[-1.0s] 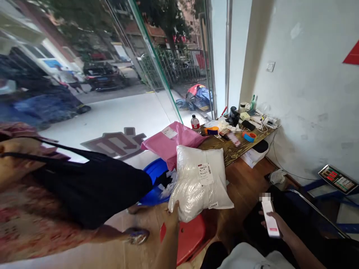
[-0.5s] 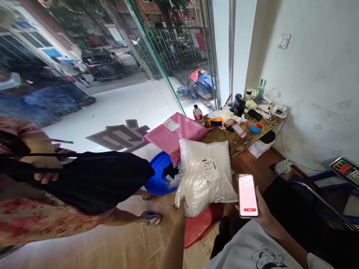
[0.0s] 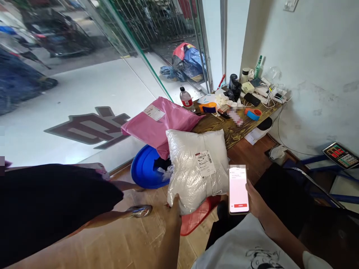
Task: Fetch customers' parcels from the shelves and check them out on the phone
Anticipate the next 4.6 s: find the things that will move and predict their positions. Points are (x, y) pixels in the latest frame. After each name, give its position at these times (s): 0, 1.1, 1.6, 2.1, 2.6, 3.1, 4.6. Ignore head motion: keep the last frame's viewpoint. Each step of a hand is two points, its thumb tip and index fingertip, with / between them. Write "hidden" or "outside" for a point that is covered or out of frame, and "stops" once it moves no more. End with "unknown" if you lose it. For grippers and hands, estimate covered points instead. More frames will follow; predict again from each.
smartphone: (238, 190) (238, 192) (237, 195) (237, 196) (237, 197) (237, 197) (237, 206)
left hand: (178, 194)/(175, 194) (178, 193)/(175, 195) (178, 193)/(176, 192) (179, 193)/(176, 194) (179, 193)/(177, 193) (179, 193)/(177, 193) (227, 183)/(229, 189)
right hand: (244, 184)/(235, 179) (239, 215)/(235, 181) (237, 217)/(233, 183) (238, 222)/(234, 184) (238, 222)/(235, 184) (240, 224)/(235, 184) (237, 234)/(233, 194)

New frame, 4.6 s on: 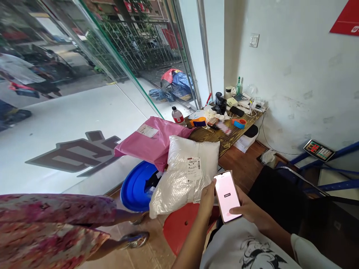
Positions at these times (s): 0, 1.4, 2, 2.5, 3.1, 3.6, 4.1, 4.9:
smartphone: (228, 196) (236, 208) (237, 208) (240, 206) (235, 203) (234, 204) (235, 204) (226, 196)
left hand: (218, 177)/(221, 185) (227, 189)/(232, 191) (235, 187)/(232, 194) (239, 225)/(236, 189) (236, 221)/(230, 186) (234, 233)/(231, 188) (232, 231)/(229, 187) (221, 210)/(213, 181)
right hand: (229, 216)/(224, 188) (239, 233)/(231, 199) (239, 230)/(232, 195) (248, 197)/(237, 195) (238, 212)/(234, 196) (236, 223)/(233, 197) (241, 189)/(233, 193) (234, 188)/(229, 177)

